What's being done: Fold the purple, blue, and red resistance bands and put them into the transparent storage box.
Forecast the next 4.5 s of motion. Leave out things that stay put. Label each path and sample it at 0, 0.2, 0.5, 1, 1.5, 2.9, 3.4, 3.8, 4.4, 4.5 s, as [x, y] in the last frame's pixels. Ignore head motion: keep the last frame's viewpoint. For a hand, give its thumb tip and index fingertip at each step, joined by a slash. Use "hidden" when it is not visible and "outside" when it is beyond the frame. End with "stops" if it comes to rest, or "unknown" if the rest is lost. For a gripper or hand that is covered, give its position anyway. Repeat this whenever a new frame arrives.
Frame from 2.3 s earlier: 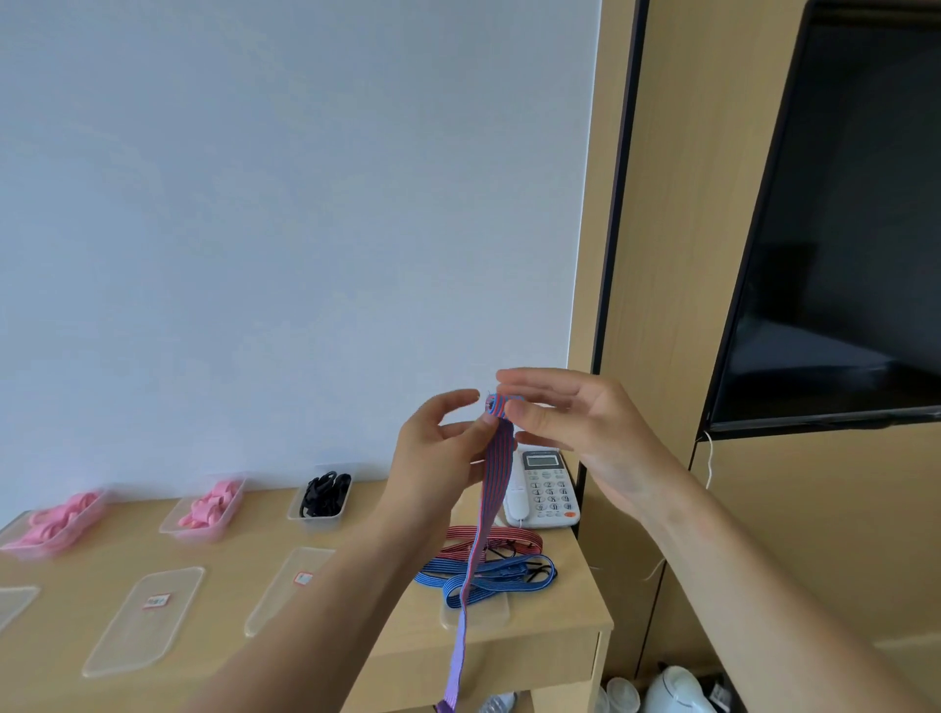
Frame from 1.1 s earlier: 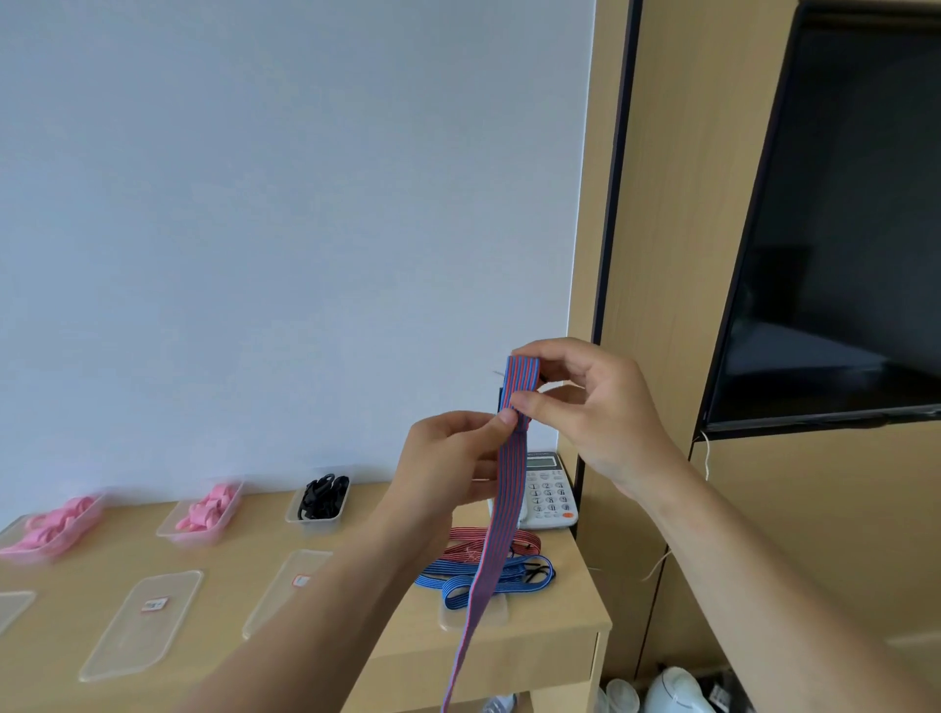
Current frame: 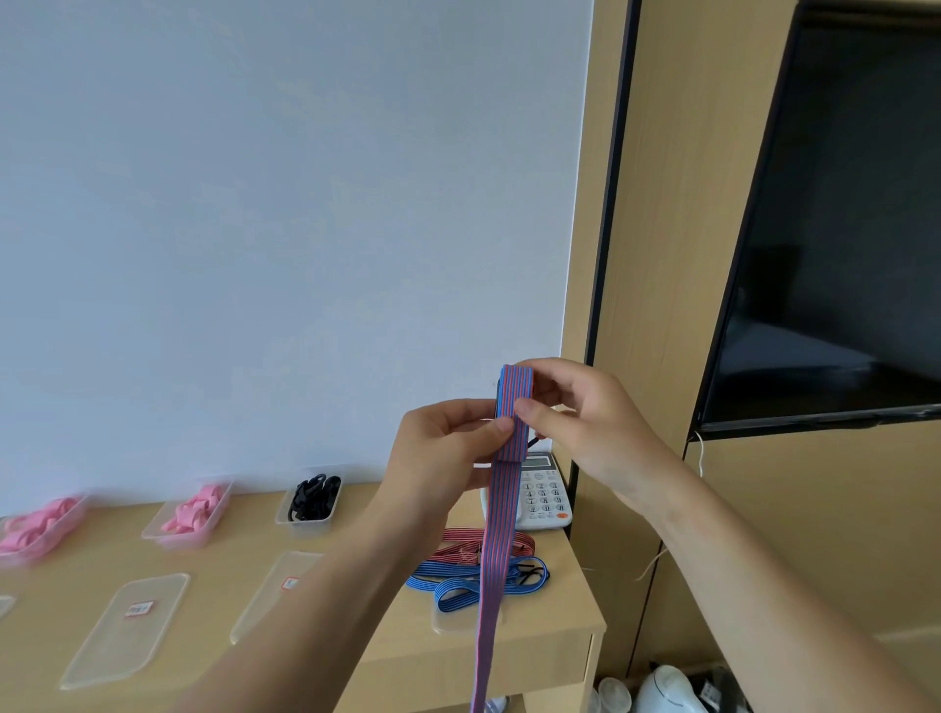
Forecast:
left hand: [506, 424]/[515, 417] [513, 422]/[517, 443] [495, 427]/[507, 421] [491, 396]/[526, 425] [516, 421]/[528, 430] [512, 426]/[526, 421] [505, 450]/[510, 433] [497, 429]/[501, 456] [485, 405]/[520, 429] [500, 420]/[522, 434]
right hand: [513, 403]/[504, 375] [522, 387]/[519, 353] [523, 380]/[509, 368] [513, 475]/[513, 378] [525, 404]/[520, 382] [514, 400]/[508, 375] [532, 369]/[520, 372] [526, 403]/[514, 369] [505, 480]/[500, 379] [499, 485]/[497, 380]

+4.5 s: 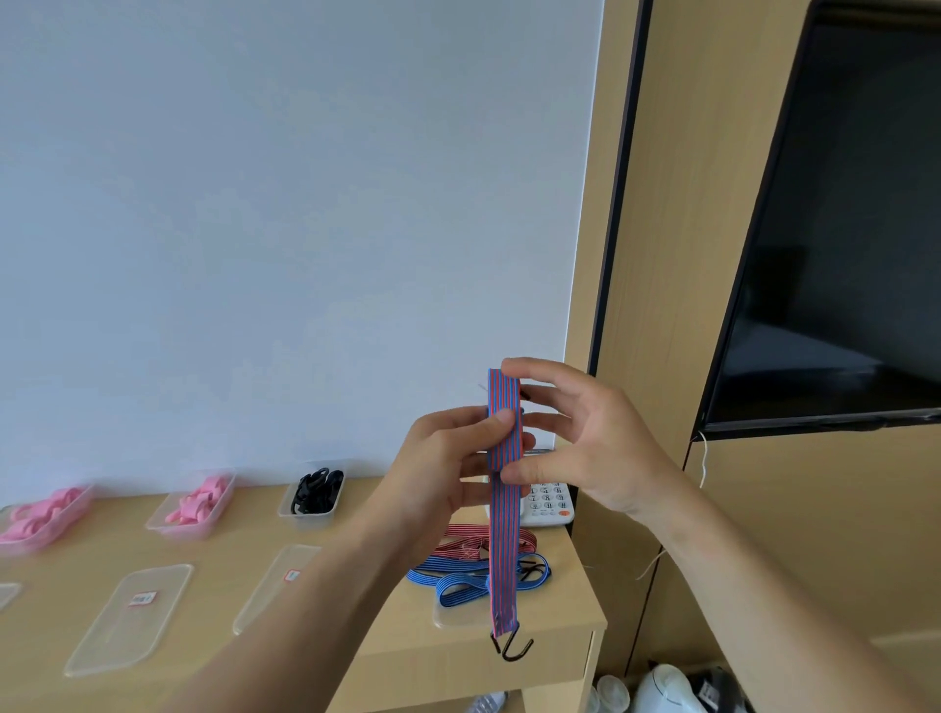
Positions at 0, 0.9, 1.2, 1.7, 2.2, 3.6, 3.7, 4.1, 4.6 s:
purple striped resistance band: [504, 453] [493, 451] [500, 456] [496, 464] [500, 449] [390, 517] [396, 514] [418, 490] [428, 469]
left hand: [507, 415]/[527, 429] [493, 438]/[487, 406] [501, 441]/[509, 441] [502, 435]/[519, 436] [498, 435]/[511, 445] [399, 499]/[400, 474] [401, 499]/[402, 477] [422, 472]/[417, 458] [411, 473]/[402, 471]
right hand: [504, 479]/[504, 375] [512, 400]/[502, 370] [524, 423]/[511, 373] [491, 474]/[488, 381] [499, 421]/[499, 378] [389, 510]/[403, 482] [393, 506]/[400, 495] [420, 487]/[417, 477] [427, 465]/[429, 463]

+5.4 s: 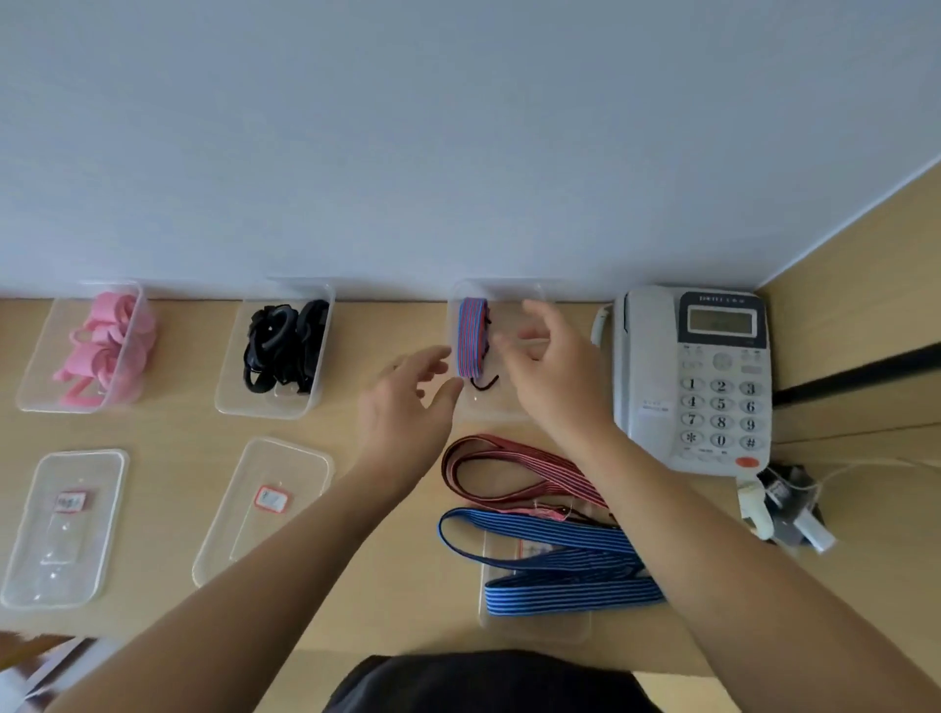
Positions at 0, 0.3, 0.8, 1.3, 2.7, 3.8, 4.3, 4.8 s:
blue striped resistance band: [556, 562] [556, 562] [569, 561] [590, 601] hidden hidden hidden hidden
left hand: [455, 382]/[453, 349] [509, 527]/[506, 502] [541, 616]/[556, 540] [516, 635]/[532, 616] unknown
right hand: [499, 333]/[519, 306] [611, 474]/[622, 452] [601, 603]/[629, 535] [652, 631]/[625, 582] unknown

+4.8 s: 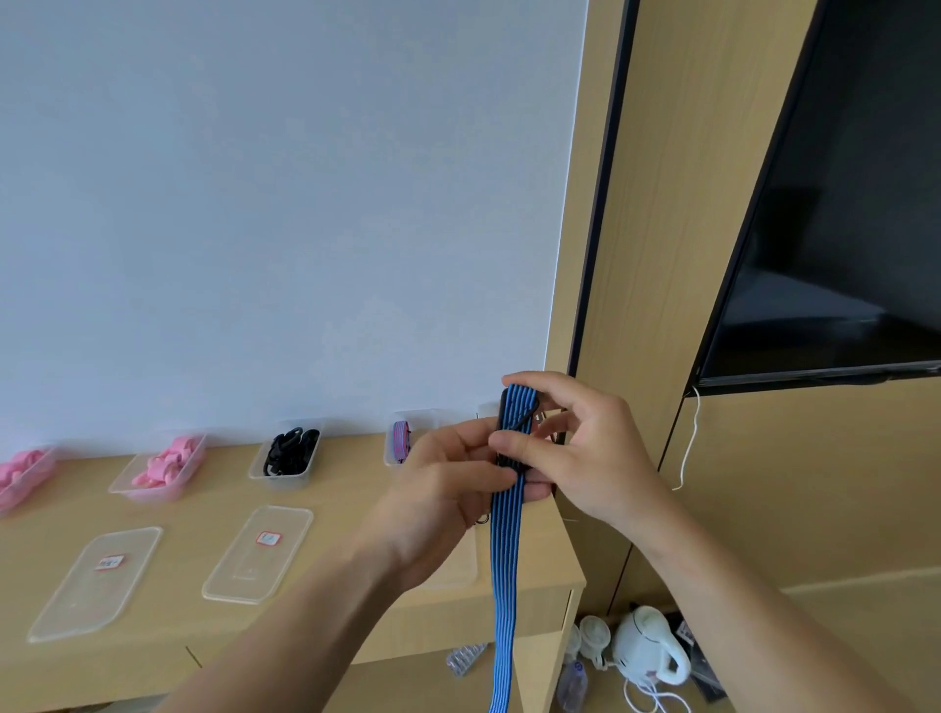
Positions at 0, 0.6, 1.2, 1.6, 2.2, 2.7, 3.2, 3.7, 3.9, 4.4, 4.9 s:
blue striped resistance band: [510, 473] [485, 481] [476, 471] [495, 464] [505, 469] [494, 475] [506, 463] [504, 473] [501, 472] [508, 468] [511, 462]
left hand: [511, 477]/[544, 435] [475, 439]/[478, 424] [471, 435]/[480, 430] [479, 423]/[508, 440] [499, 453]/[512, 439] [487, 449]/[476, 425] [488, 421]/[522, 431] [507, 449]/[517, 452] [502, 440]/[509, 465] [489, 452]/[517, 446] [510, 443]/[527, 427]
right hand: [492, 435]/[503, 379] [485, 453]/[474, 423] [488, 448]/[472, 407] [492, 468]/[493, 382] [511, 416]/[507, 400] [501, 441]/[494, 419] [502, 477]/[502, 387] [513, 422]/[504, 403] [502, 417]/[498, 405] [514, 475]/[507, 401] [513, 423]/[507, 388]

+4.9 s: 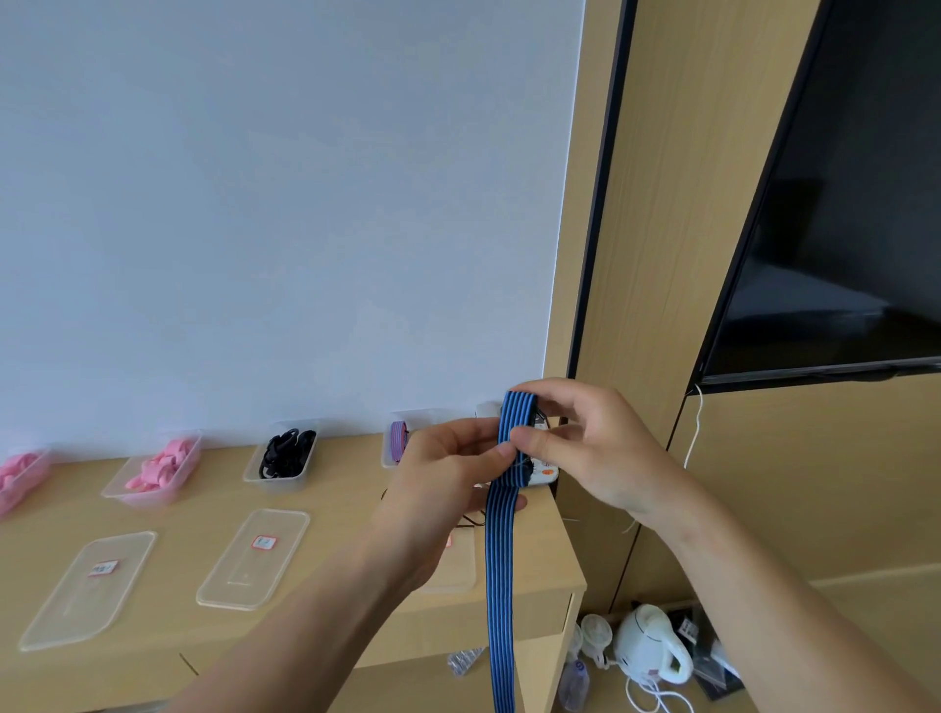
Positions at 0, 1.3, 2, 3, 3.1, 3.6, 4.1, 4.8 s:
left hand: [506, 450]/[525, 433] [485, 432]/[511, 425] [510, 444]/[519, 444] [484, 451]/[506, 432] [483, 452]/[505, 430] [496, 436]/[512, 450] [500, 468]/[506, 438] [467, 419]/[510, 435]
right hand: [509, 429]/[502, 393] [506, 485]/[498, 386] [522, 416]/[505, 383] [527, 470]/[499, 447] [521, 462]/[501, 423] [508, 443]/[510, 362] [525, 402]/[516, 385] [492, 485]/[497, 383]

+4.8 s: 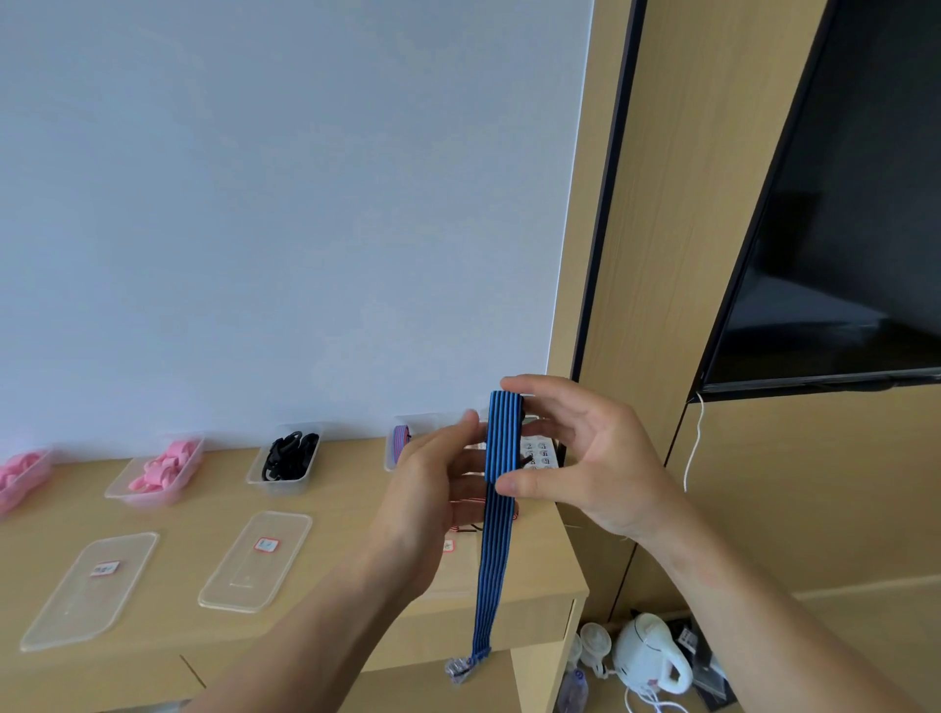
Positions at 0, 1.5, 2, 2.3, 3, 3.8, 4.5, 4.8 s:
blue striped resistance band: [501, 468] [500, 465] [502, 451] [495, 450] [489, 457] [481, 457] [454, 467] [409, 450]
left hand: [478, 421]/[519, 438] [481, 423]/[514, 444] [505, 439]/[513, 435] [489, 450]/[496, 425] [482, 426]/[508, 433] [472, 472]/[485, 447] [463, 447]/[480, 455] [412, 427]/[424, 445]
right hand: [503, 486]/[508, 386] [496, 487]/[490, 380] [512, 410]/[504, 375] [509, 401]/[506, 364] [482, 484]/[487, 376] [492, 406]/[482, 370] [449, 527]/[442, 401] [402, 544]/[406, 499]

